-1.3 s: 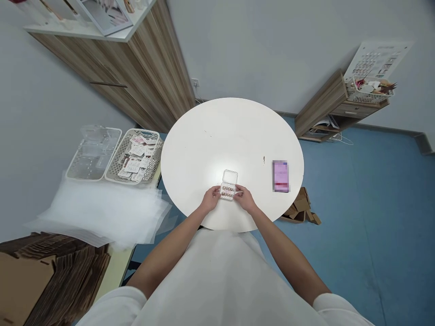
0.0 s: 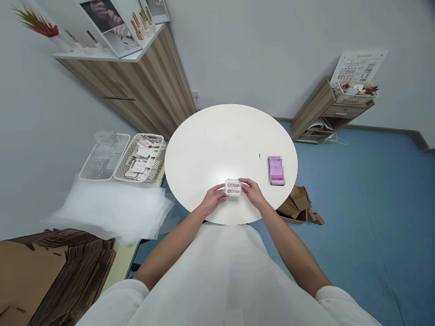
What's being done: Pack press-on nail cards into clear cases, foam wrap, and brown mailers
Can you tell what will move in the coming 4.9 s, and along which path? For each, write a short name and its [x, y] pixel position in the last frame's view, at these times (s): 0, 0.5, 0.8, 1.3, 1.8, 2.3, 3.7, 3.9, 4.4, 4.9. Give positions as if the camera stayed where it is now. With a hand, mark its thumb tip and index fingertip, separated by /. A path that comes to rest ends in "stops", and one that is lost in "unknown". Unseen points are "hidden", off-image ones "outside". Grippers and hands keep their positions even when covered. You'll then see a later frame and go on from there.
clear plastic case with press-on nails: [233, 187] [232, 186] [232, 187] [227, 184] [203, 178] [175, 165] [174, 161] stops
left hand: [225, 191]/[225, 186] [223, 190]/[224, 185] [227, 192]/[224, 184] [221, 190]/[219, 181] [198, 185]/[197, 177] [171, 170]/[171, 164] [164, 190]/[163, 183] [149, 210]/[147, 203] [137, 225]/[130, 219] [133, 224]/[130, 219]
right hand: [242, 184]/[240, 181] [240, 191]/[241, 186] [239, 190]/[241, 186] [235, 189]/[237, 181] [208, 184]/[212, 174] [176, 171]/[181, 162] [174, 185]/[174, 180] [163, 202]/[162, 199] [140, 204]/[142, 194] [134, 206]/[137, 203]

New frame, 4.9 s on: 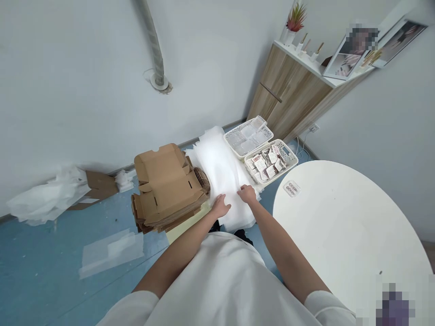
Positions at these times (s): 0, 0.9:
white foam wrap sheet: [224, 177] [253, 190]
left hand: [230, 206]/[226, 196] [253, 206]/[243, 193]
right hand: [239, 192]/[240, 190] [287, 206]/[283, 197]

